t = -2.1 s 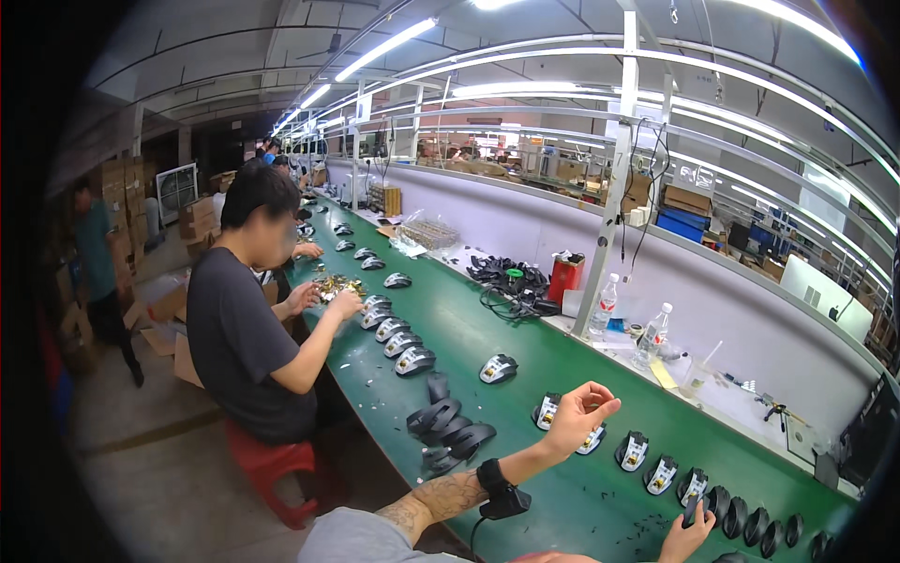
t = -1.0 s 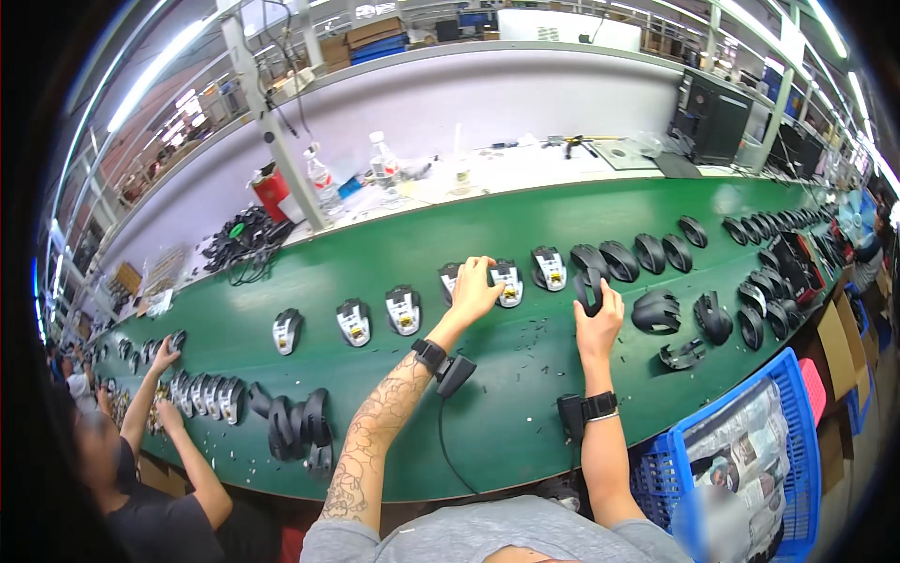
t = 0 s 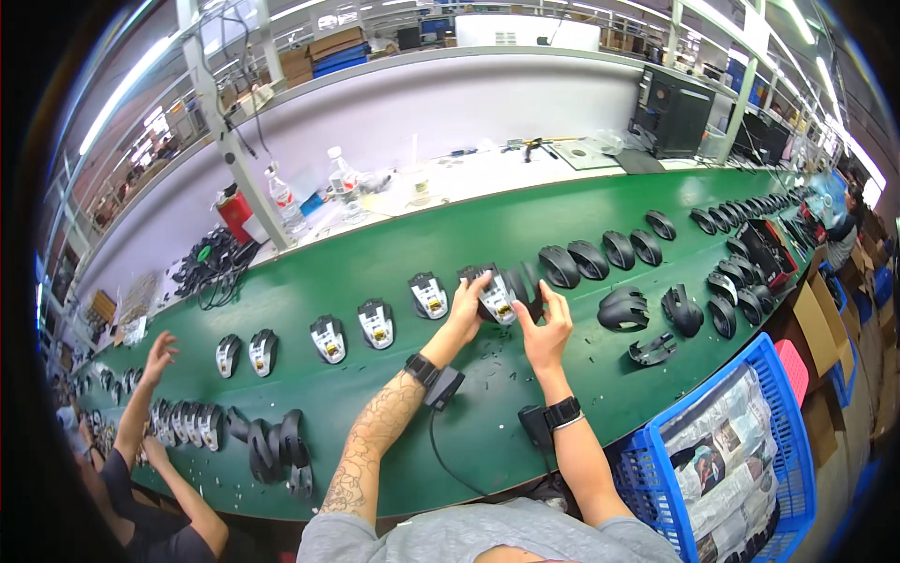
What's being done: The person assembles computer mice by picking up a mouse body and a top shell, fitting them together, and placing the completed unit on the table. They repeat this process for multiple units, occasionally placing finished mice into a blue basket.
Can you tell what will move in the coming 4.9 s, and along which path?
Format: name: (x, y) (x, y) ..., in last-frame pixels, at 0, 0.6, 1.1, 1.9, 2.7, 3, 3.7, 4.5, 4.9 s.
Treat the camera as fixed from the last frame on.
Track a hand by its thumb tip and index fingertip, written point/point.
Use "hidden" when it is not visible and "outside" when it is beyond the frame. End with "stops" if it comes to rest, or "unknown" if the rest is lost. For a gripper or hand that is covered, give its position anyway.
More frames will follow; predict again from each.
black mouse top shell: (526, 291) (476, 317) (468, 306) (461, 318) (474, 327) (475, 324) (545, 292) (552, 270) (552, 270)
open mouse body: (495, 296) (471, 326) (465, 314) (457, 323) (473, 332) (474, 329) (542, 296) (552, 274) (552, 274)
black mouse top shell: (623, 308) (623, 308) (623, 308) (623, 308) (623, 308) (623, 308) (623, 308) (623, 304) (607, 296)
left hand: (486, 276)/(488, 271) (470, 313)/(453, 295) (469, 313)/(442, 286) (451, 315)/(447, 302) (447, 313)/(464, 316) (452, 311)/(477, 327) (510, 290)/(492, 280) (477, 307)/(460, 275) (481, 294)/(457, 265)
right hand: (518, 304)/(543, 283) (471, 335)/(486, 308) (490, 318)/(490, 304) (491, 322)/(489, 330) (479, 331)/(493, 319) (486, 324)/(496, 320) (541, 298)/(566, 297) (613, 307)/(626, 304) (599, 303)/(618, 281)

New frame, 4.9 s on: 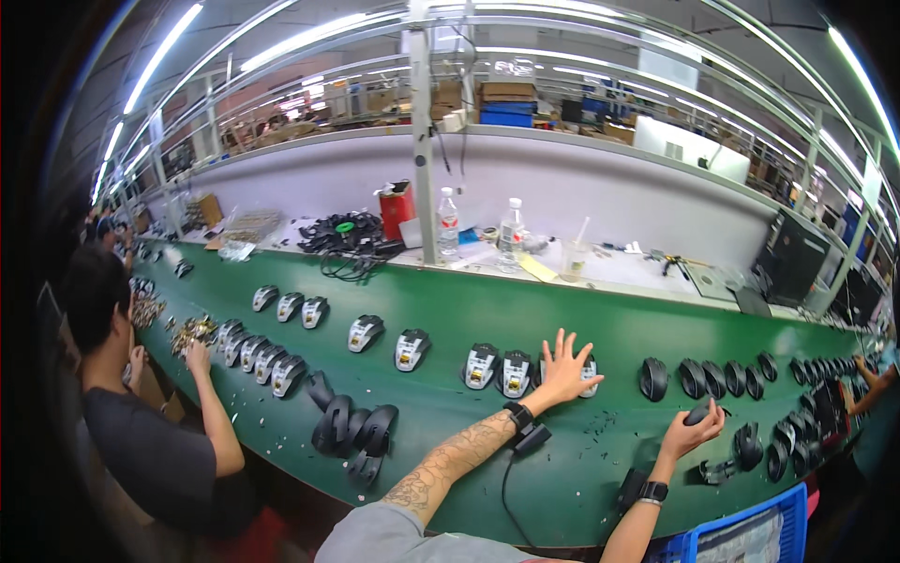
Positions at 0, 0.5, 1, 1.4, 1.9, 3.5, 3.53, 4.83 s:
black mouse top shell: (699, 412) (602, 394) (608, 394) (620, 393) (653, 392) (584, 381) (584, 382) (596, 397)
open mouse body: (586, 374) (586, 374) (586, 374) (586, 374) (609, 371) (582, 384) (582, 385) (593, 402)
left hand: (598, 378)/(587, 346) (596, 362)/(603, 372) (599, 369)/(605, 381) (610, 368)/(610, 376) (609, 384)/(606, 345) (584, 388)/(575, 368) (584, 388)/(576, 369) (581, 380)/(579, 409)
right hand: (690, 416)/(712, 402) (595, 414)/(621, 374) (596, 412)/(625, 375) (610, 407)/(637, 378) (635, 404)/(656, 383) (607, 398)/(596, 402) (607, 399)/(596, 403) (598, 405)/(606, 397)

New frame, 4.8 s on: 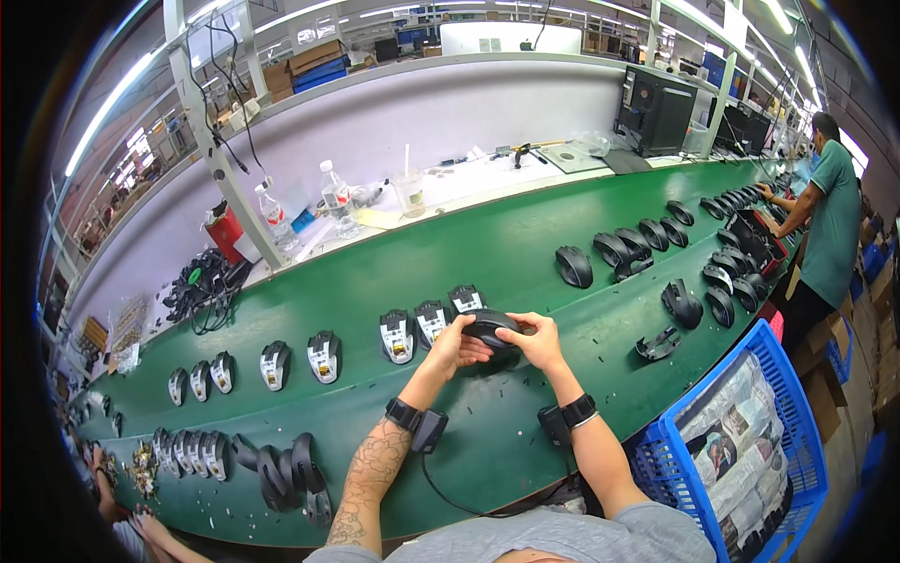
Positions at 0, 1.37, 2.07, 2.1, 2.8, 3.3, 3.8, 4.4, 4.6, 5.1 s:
black mouse top shell: (491, 327) (547, 272) stops
open mouse body: (489, 334) (547, 276) stops
black mouse top shell: (657, 345) (628, 334) (519, 369) (518, 368) (493, 353) (492, 324) (538, 298) (526, 308) (496, 317) (497, 319)
open mouse body: (467, 301) (467, 301) (467, 301) (467, 301) (467, 301) (467, 301) (467, 301) (492, 307) (492, 322) (492, 324)
black mouse top shell: (633, 267) (633, 267) (648, 260) (650, 260) (641, 324) stops
left hand: (469, 313)/(483, 342) (492, 337)/(490, 335) (499, 336)/(507, 332) (499, 336)/(508, 332) (481, 325)/(483, 330) (462, 308)/(479, 310) (499, 292)/(471, 268) (484, 299)/(485, 293) (475, 309)/(482, 301) (501, 326)/(482, 303)
right hand: (500, 331)/(507, 317) (615, 343)/(615, 340) (620, 266)/(626, 255) (624, 265)/(628, 255) (504, 380)/(500, 341) (492, 341)/(491, 301) (534, 309)/(543, 285) (511, 325)/(533, 293) (494, 337)/(514, 306) (495, 339)/(509, 309)

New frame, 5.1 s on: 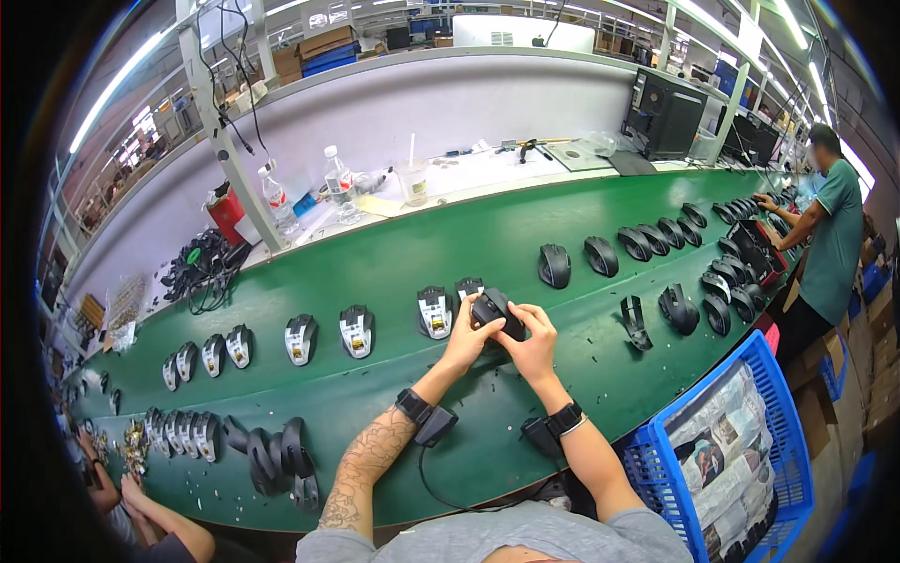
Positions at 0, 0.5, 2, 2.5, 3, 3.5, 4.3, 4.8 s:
black mouse top shell: (498, 312) (478, 305) (539, 295) (537, 269) stops
open mouse body: (494, 318) (475, 310) (537, 299) (537, 273) stops
black mouse top shell: (636, 324) (636, 324) (636, 324) (643, 329) (525, 311) (478, 328) (534, 301) (534, 302)
open mouse body: (470, 291) (470, 291) (470, 291) (470, 291) (470, 291) (470, 291) (470, 291) (496, 305)
left hand: (501, 320)/(483, 295) (487, 312)/(463, 286) (506, 305)/(499, 291) (493, 307)/(489, 281) (493, 306)/(497, 304) (471, 308)/(482, 318) (499, 289)/(470, 267) (492, 296)/(477, 278)
right hand: (494, 332)/(511, 303) (516, 314)/(505, 320) (535, 306)/(561, 296) (630, 325)/(651, 305) (531, 313)/(549, 279) (487, 344)/(496, 299) (524, 312)/(539, 284) (523, 312)/(544, 281)

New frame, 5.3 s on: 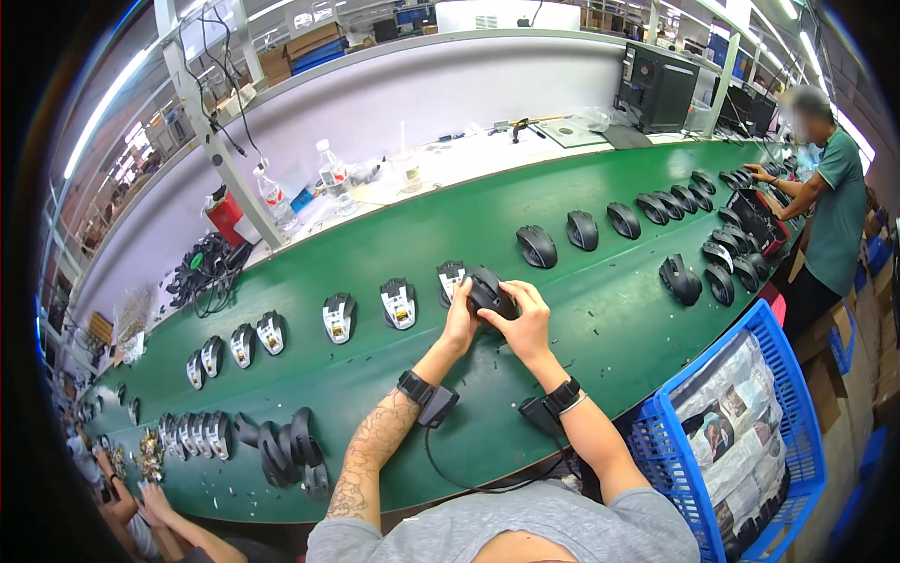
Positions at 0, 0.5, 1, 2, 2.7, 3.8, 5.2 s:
black mouse top shell: (491, 293) (487, 293) (475, 285) (476, 288) (533, 270) (523, 237) (523, 237)
open mouse body: (487, 298) (486, 298) (473, 291) (476, 296) (532, 274) (522, 241) (522, 241)
black mouse top shell: (681, 279) (681, 279) (681, 279) (681, 279) (681, 279) (689, 284) (511, 272)
left hand: (465, 278)/(481, 275) (498, 297)/(479, 278) (483, 293)/(459, 269) (448, 268)/(469, 289) (488, 279)/(487, 273) (471, 293)/(456, 261) (480, 262)/(462, 252)
right hand: (484, 311)/(505, 285) (491, 312)/(505, 285) (512, 291)/(504, 300) (494, 313)/(502, 286) (535, 282)/(556, 276) (667, 266)/(675, 256) (512, 292)/(514, 257)

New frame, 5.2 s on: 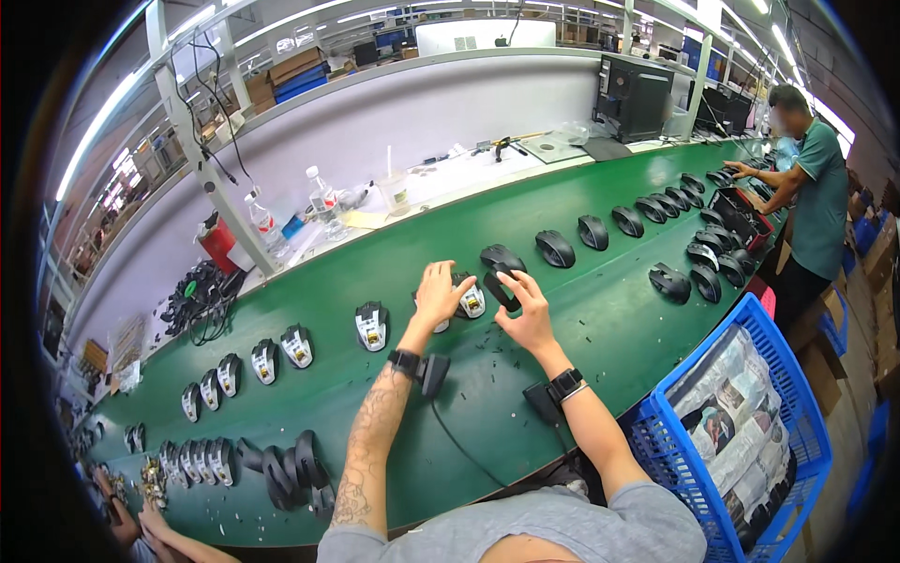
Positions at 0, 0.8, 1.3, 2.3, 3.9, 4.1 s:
black mouse top shell: (502, 289) (501, 301) (477, 305) (465, 306) (499, 268) (499, 268)
open mouse body: (468, 296) (470, 302) (474, 309) (463, 312) (499, 273) (499, 273)
left hand: (470, 281)/(451, 272) (454, 286)/(458, 286) (480, 309)/(458, 291) (465, 304)/(452, 295) (477, 313)/(471, 310) (482, 315)/(474, 311)
right hand: (503, 308)/(503, 274) (493, 316)/(501, 283) (482, 325)/(487, 294) (493, 307)/(492, 312) (657, 251)/(662, 247) (667, 270)/(666, 268)

